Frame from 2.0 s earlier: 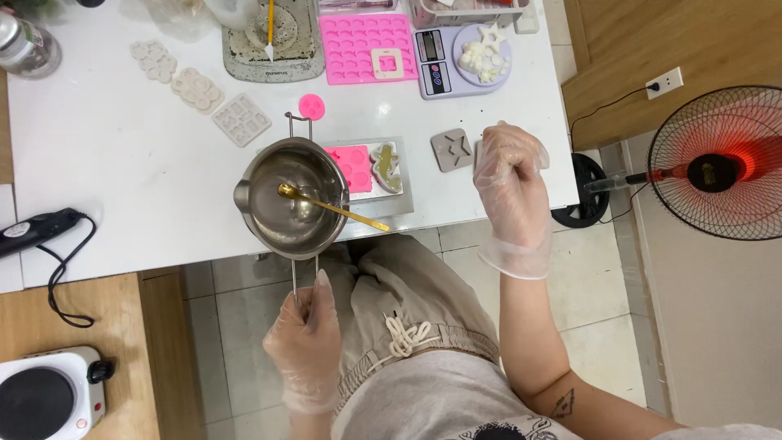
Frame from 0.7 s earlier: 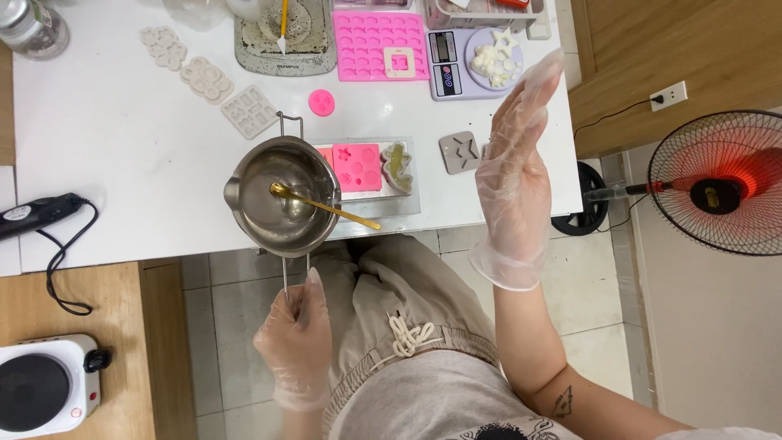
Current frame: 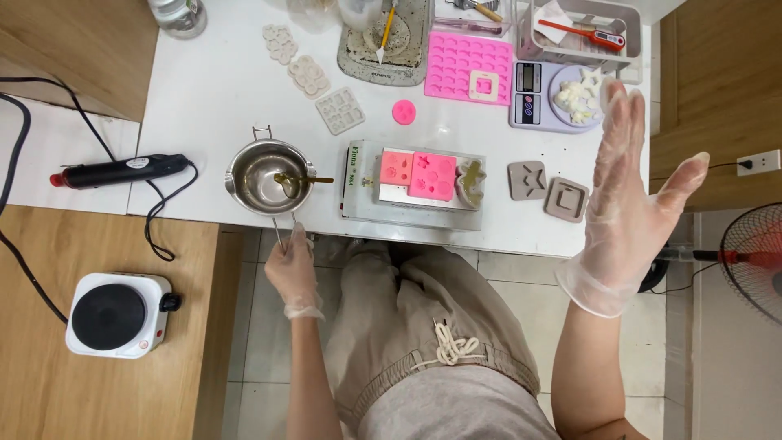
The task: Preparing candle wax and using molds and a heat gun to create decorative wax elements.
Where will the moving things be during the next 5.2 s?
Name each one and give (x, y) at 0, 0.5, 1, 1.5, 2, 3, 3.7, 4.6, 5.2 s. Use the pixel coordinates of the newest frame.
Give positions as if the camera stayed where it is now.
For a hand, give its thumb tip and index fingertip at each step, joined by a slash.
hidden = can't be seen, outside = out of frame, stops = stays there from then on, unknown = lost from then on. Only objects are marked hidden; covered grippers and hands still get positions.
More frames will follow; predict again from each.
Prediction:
steel melting pot with wire handle: (269, 178) (231, 174) (58, 312) (56, 338) (95, 311) (168, 223) (165, 232) (164, 237) (211, 223)
long gold spoon: (303, 180) (258, 168) (84, 291) (77, 320) (114, 290) (191, 224) (193, 229) (206, 226) (240, 223)
left hand: (297, 229)/(304, 248) (269, 224)/(278, 239) (129, 333)/(145, 337) (126, 344)/(138, 352) (153, 322)/(178, 319) (238, 295)/(263, 302) (229, 302)/(252, 315) (226, 321)/(252, 327) (260, 317)/(287, 331)
right hand: (700, 160)/(638, 86) (684, 155)/(610, 79) (578, 114)/(498, 43) (370, 67)/(284, 39) (202, 168)/(104, 153) (271, 336)/(176, 237) (291, 345)/(258, 271) (395, 116)/(302, 66) (425, 245)/(385, 103)

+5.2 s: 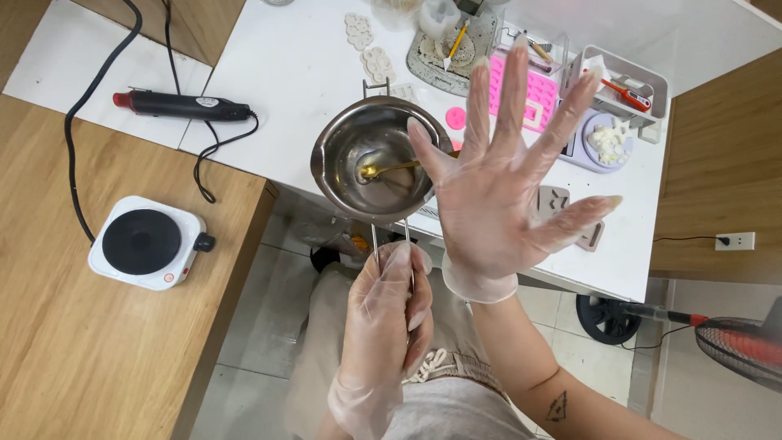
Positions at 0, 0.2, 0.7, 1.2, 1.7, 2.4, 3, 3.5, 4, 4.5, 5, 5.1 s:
steel melting pot with wire handle: (380, 160) (377, 164) (379, 173) (368, 168) (370, 168) (383, 175) (357, 169) (372, 171) (379, 170) (405, 173) (435, 198) (438, 201)
long gold spoon: (406, 165) (403, 168) (411, 174) (405, 169) (406, 168) (417, 175) (392, 170) (406, 176) (417, 174) (439, 179) (445, 206) (451, 208)
left hand: (399, 252)/(423, 269) (398, 251)/(424, 268) (397, 253)/(418, 268) (388, 249)/(411, 266) (390, 255)/(409, 273) (395, 251)/(415, 274) (375, 258)/(394, 273) (391, 268)/(413, 283) (401, 268)/(425, 287) (417, 267)/(440, 286) (450, 292)/(453, 294) (451, 291)/(451, 291)
right hand: (611, 194)/(590, 84) (593, 204)/(585, 93) (543, 258)/(561, 145) (523, 269)/(544, 167) (621, 285)/(668, 159) (419, 292)/(425, 231) (655, 180)/(616, 106) (554, 145)/(498, 85) (560, 141)/(517, 77) (610, 309)/(626, 205) (508, 212)/(513, 199) (509, 217)/(521, 204)

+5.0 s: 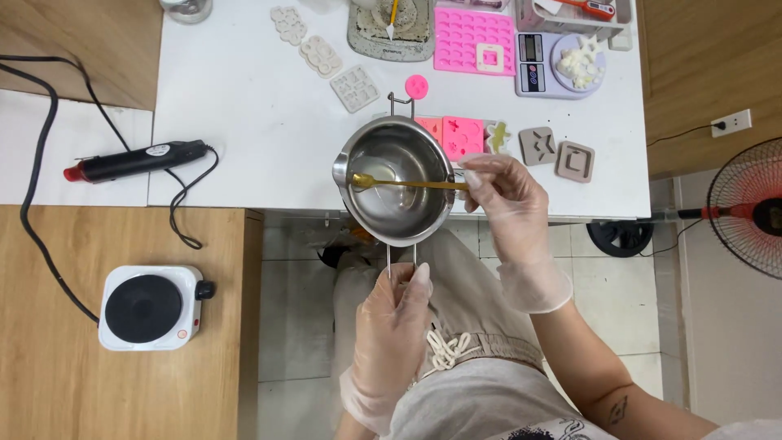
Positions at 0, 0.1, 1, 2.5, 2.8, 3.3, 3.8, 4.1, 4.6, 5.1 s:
steel melting pot with wire handle: (396, 181) (401, 182) (244, 256) (125, 306) stops
long gold spoon: (411, 183) (418, 183) (265, 230) (132, 284) stops
left hand: (426, 281)/(431, 280) (428, 279)/(430, 277) (296, 304)/(318, 313) (127, 391)/(171, 351) (197, 340)/(218, 330) (199, 342)/(210, 329) (247, 391)/(266, 407) (319, 338)/(317, 362) (385, 265)/(364, 280) (392, 202)/(369, 210)
right hand: (469, 180)/(471, 166) (471, 185)/(481, 168) (388, 211)/(369, 199) (195, 276)/(201, 258) (193, 279)/(202, 263) (193, 284)/(202, 265) (226, 285)/(231, 260) (314, 294)/(309, 279) (473, 260)/(455, 241) (516, 220)/(493, 211)

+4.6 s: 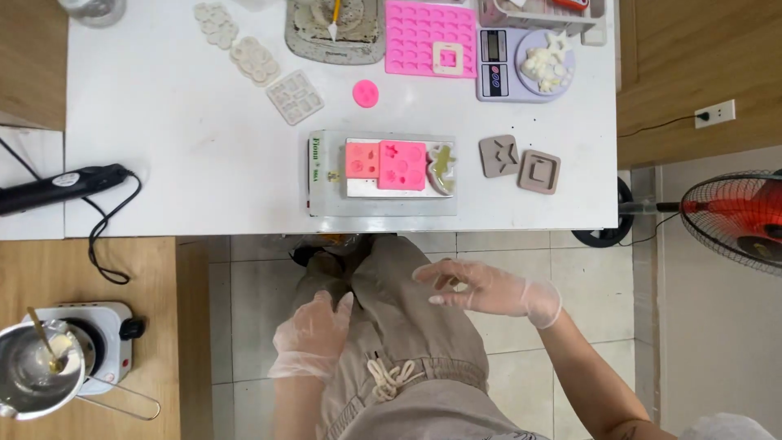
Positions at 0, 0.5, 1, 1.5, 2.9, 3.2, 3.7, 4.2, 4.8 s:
yellow sculpting tool with white tips: (336, 13) (336, 13) (336, 13) (336, 13) (372, 186) (342, 180) (333, 143) (340, 138) (364, 129)
left hand: (346, 300)/(324, 316) (351, 233)/(327, 240) (330, 230)/(312, 248) (315, 271)/(301, 291) (355, 203)/(369, 196) (301, 220)/(321, 220) (265, 199)/(295, 213) (228, 203)/(281, 214) (244, 166)/(296, 179)
right hand: (437, 303)/(420, 277) (484, 256)/(460, 242) (547, 105)/(519, 108) outside/(357, 13) (371, 176)/(356, 166) (314, 215)/(282, 202) (408, 89)/outside outside outside

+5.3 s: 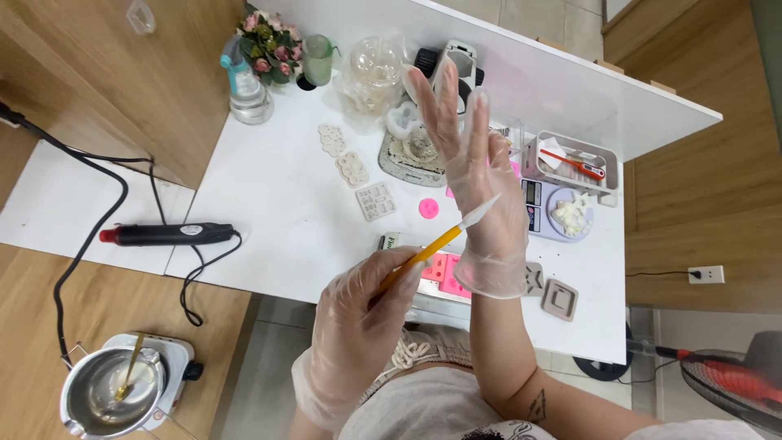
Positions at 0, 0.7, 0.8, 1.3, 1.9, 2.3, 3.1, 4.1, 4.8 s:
yellow sculpting tool with white tips: (433, 248) (423, 217) (427, 226) (431, 261) (469, 275) (474, 275) (443, 262) (423, 249) (432, 249)
left hand: (417, 279)/(421, 262) (407, 240)/(408, 220) (409, 247)/(408, 233) (409, 312)/(422, 301) (451, 323)/(456, 315) (454, 311)/(436, 289) (425, 300)/(408, 279) (406, 292)/(385, 269) (409, 286)/(392, 262)
right hand: (493, 122)/(425, 79) (497, 99)/(423, 76) (480, 99)/(426, 76) (532, 125)/(486, 49) (641, 146)/(585, 60) (636, 147)/(581, 61) (535, 114)/(451, 77) (453, 117)/(413, 98) (460, 152)/(425, 90)

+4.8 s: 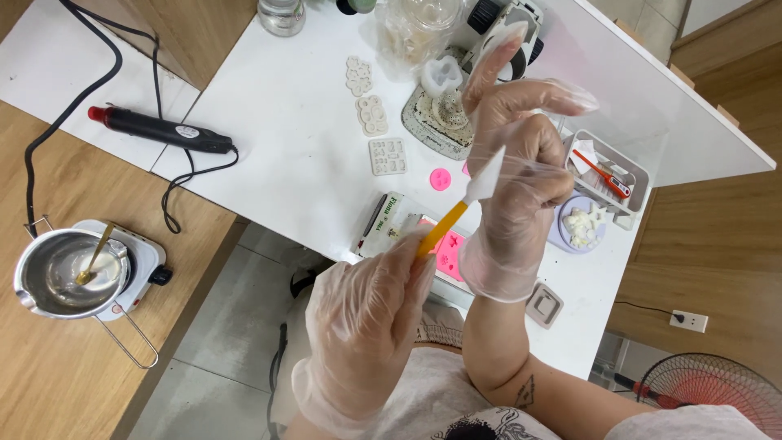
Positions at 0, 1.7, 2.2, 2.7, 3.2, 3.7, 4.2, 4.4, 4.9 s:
steel melting pot with wire handle: (71, 274) (71, 274) (71, 274) (71, 274) (71, 274) (71, 274) (71, 274) (71, 274) (29, 382)
yellow sculpting tool with white tips: (442, 227) (305, 271) (408, 257) (413, 266) (204, 280) (253, 303) (300, 241) (265, 260) (259, 275)
left hand: (430, 258)/(421, 226) (280, 306)/(293, 286) (386, 292)/(379, 263) (386, 301)/(392, 287) (198, 314)/(229, 297) (267, 335)/(277, 326) (220, 339)/(212, 338) (228, 311)/(247, 304) (247, 299)/(266, 306)
right hand: (536, 124)/(519, 38) (433, 301)/(378, 230) (466, 225)/(390, 212) (466, 230)/(374, 237) (348, 297)/(302, 255) (282, 315)/(243, 333) (275, 237)/(280, 241) (253, 249)/(260, 256) (240, 272)/(251, 276)

